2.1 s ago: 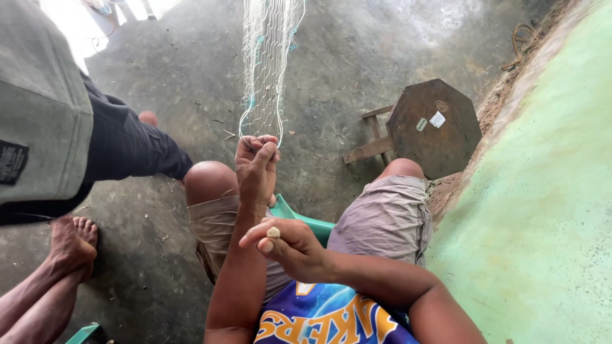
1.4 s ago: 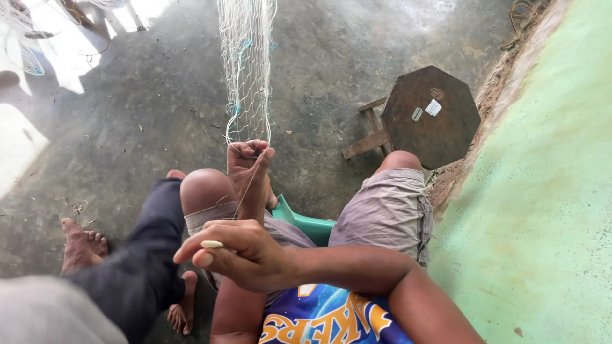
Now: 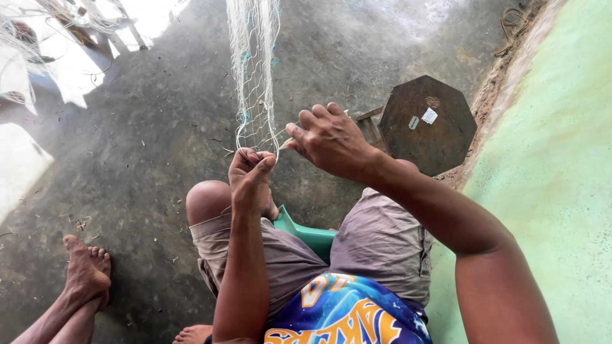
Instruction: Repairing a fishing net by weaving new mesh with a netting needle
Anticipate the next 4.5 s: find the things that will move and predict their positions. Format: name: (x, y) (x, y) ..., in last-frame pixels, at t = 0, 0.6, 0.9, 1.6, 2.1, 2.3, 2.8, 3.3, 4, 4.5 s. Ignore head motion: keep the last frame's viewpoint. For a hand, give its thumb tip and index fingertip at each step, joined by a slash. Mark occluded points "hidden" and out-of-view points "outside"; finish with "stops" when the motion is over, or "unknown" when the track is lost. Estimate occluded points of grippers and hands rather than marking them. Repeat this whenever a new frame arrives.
white fishing net: (255, 76) (268, 75) (271, 74) (279, 79) (286, 94) (287, 97) (275, 88) (267, 91) (258, 90) (237, 92)
white netting needle: (286, 144) (284, 151) (271, 170) (317, 198) (300, 241) (298, 252) (304, 228) (308, 230) (338, 202) (327, 200)
left hand: (273, 157)/(254, 158) (279, 160)/(262, 159) (281, 163)/(267, 158) (291, 158)/(275, 153) (301, 188)/(285, 175) (302, 197)/(288, 184) (287, 153)/(287, 153) (278, 151)/(281, 156) (267, 168)/(258, 167) (253, 172)/(244, 172)
right hand: (287, 144)/(291, 128) (284, 149)/(290, 143) (266, 178)/(270, 160) (304, 201)/(296, 197) (296, 242)/(287, 239) (298, 253)/(291, 248) (303, 230)/(295, 227) (303, 230)/(297, 232) (324, 209)/(319, 208) (312, 207)/(307, 208)

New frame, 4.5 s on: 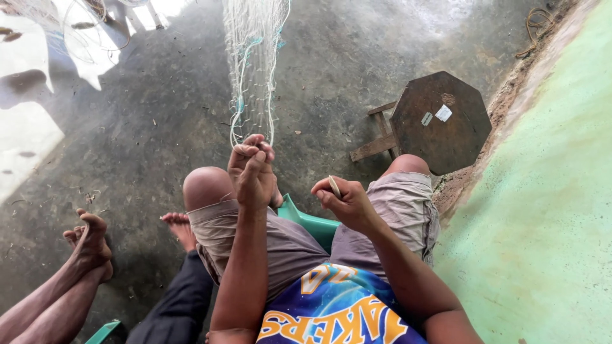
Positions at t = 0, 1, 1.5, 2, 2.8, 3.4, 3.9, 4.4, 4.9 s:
white fishing net: (252, 72) (265, 72) (272, 66) (272, 73) (269, 74) (264, 70) (267, 69) (273, 73) (271, 74)
white netting needle: (335, 187) (260, 151) (234, 161) (284, 146) (312, 135) (328, 140) (302, 153) (289, 139) (288, 140)
left hand: (263, 154)/(254, 153) (275, 153)/(264, 155) (288, 150)/(281, 151) (271, 144)/(262, 150) (275, 142)/(261, 146) (272, 136)/(259, 143) (273, 139)/(262, 144) (268, 141)/(261, 145) (267, 142)/(261, 145)
right hand: (319, 193)/(314, 193) (270, 152)/(268, 144) (260, 148)/(251, 150) (286, 146)/(296, 137) (321, 143)/(320, 132) (331, 150)/(326, 133) (304, 158)/(306, 152) (292, 146)/(294, 137) (289, 143)/(292, 138)

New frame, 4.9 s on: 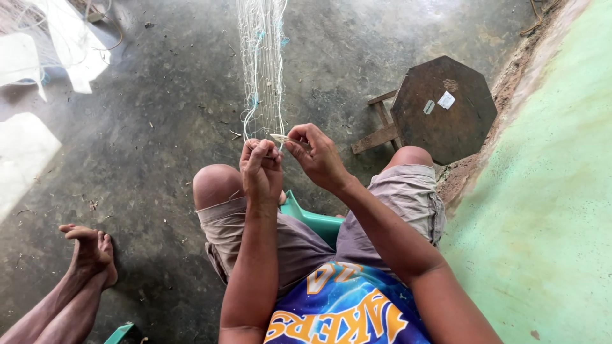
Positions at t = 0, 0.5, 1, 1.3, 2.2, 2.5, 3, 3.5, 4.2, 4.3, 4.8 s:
white fishing net: (263, 72) (267, 67) (261, 67) (261, 63) (264, 66) (260, 68) (269, 58) (265, 65) (268, 70) (270, 71) (273, 73)
white netting needle: (285, 140) (271, 136) (342, 134) (297, 145) (277, 139) (276, 139) (272, 134) (328, 168) (316, 190) (316, 196) (305, 209)
left hand: (264, 142)/(258, 146) (271, 143)/(266, 147) (271, 137)/(262, 142) (268, 138)/(260, 143) (269, 141)/(263, 144) (267, 141)/(261, 145) (274, 140)/(270, 147) (279, 138)/(268, 141) (266, 137)/(267, 142) (266, 137)/(267, 143) (286, 138)/(274, 143)
right hand: (287, 142)/(289, 137) (265, 144)/(273, 127) (356, 135)/(343, 123) (305, 150)/(297, 145) (283, 141)/(282, 137) (284, 141)/(283, 138) (263, 133)/(266, 123) (331, 156)/(323, 157) (298, 197)/(291, 195) (300, 201)/(293, 200) (292, 215)/(285, 217)

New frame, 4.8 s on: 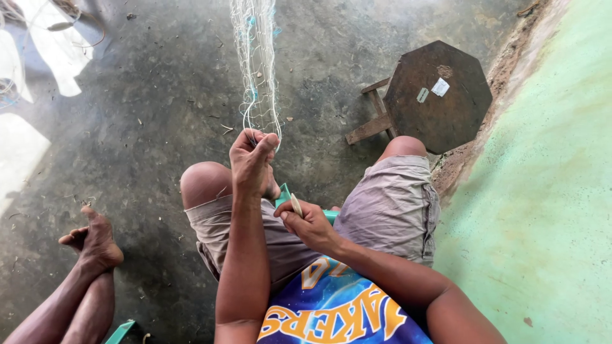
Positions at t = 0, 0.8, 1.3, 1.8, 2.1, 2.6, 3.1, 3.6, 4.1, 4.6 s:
white fishing net: (256, 67) (254, 60) (263, 27) (295, 31) (303, 27) (305, 25) (338, 21) (310, 42) (287, 56) (289, 61)
white netting needle: (296, 206) (305, 209) (372, 162) (348, 187) (309, 165) (371, 165) hidden hidden hidden hidden
razor blade: (423, 95) (423, 95) (423, 95) (423, 95) (420, 96) (399, 121) (367, 123) (321, 127) (312, 146) (315, 145)
left hand: (274, 135)/(262, 141) (271, 128)/(255, 134) (281, 136)/(265, 142) (292, 159)/(272, 165) (295, 162)/(280, 170) (289, 148)/(276, 153) (336, 141)/(326, 148) (325, 156)/(312, 162) (312, 155)/(301, 159) (317, 154)/(306, 157)
right hand: (283, 213)/(276, 215) (293, 213)/(289, 220) (362, 151)/(346, 152) (390, 118)/(386, 112) (392, 102)/(424, 93) (388, 130)/(407, 115) (418, 125)/(413, 124) (328, 126)/(326, 124) (320, 149)/(318, 138) (318, 149)/(319, 140)

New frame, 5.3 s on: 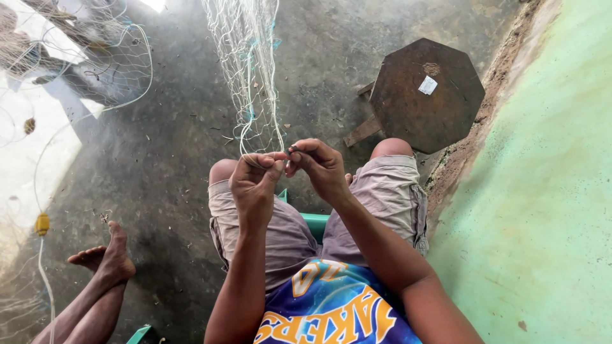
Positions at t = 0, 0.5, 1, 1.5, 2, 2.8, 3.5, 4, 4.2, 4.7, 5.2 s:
white fishing net: (249, 76) (245, 78) (244, 83) (238, 81) (214, 52) (220, 53) (260, 83) (255, 38) (274, 28) (281, 39) (284, 28)
white netting needle: hidden hidden hidden hidden (380, 110) (428, 107) stops
razor blade: (291, 152) (287, 150) (285, 152) (278, 164) (407, 107) stops
left hand: (283, 161)/(272, 164) (280, 160)/(268, 164) (279, 162)/(267, 166) (267, 162)/(257, 165) (212, 172)/(206, 170) (212, 182)/(209, 178) (268, 249)/(272, 234) (169, 169)/(166, 174) (199, 135)/(196, 138) (193, 122)/(210, 116) (231, 108)/(235, 111)
right hand: (294, 154)/(293, 149) (290, 154)/(289, 150) (290, 154)/(287, 150) (282, 163)/(280, 162) (420, 113)/(412, 109) (435, 106)/(442, 104) (324, 91)/(297, 112) (407, 34)/(402, 35) (407, 75)/(403, 73) (422, 57)/(403, 65) (397, 73)/(393, 78)

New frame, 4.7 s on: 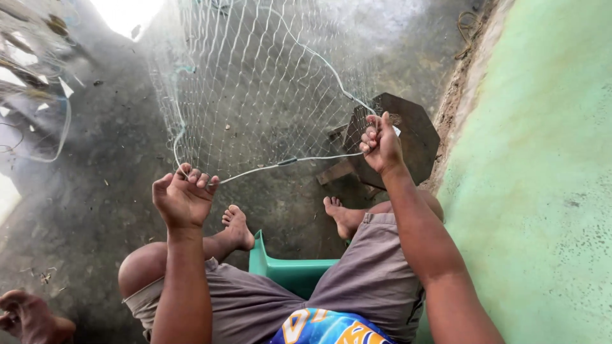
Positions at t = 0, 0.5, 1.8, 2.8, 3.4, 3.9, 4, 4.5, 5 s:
white fishing net: (258, 96) (261, 85) (246, 107) (265, 116) (271, 114) (272, 116) (272, 118) stops
left hand: (167, 175)/(185, 168) (208, 160)/(212, 162) (216, 154)/(222, 158) (262, 154)/(263, 153) (260, 152)/(261, 153) (272, 157)/(271, 158) (273, 158)/(272, 159) (285, 169)/(277, 160) (267, 156)/(262, 154)
right hand: (386, 112)/(370, 118) (366, 125)/(363, 129) (325, 131)/(323, 139) (306, 144)/(303, 145) (309, 140)/(304, 140) (291, 160)/(289, 149) (287, 162)/(288, 160) (290, 158)/(292, 159) (298, 146)/(295, 148)

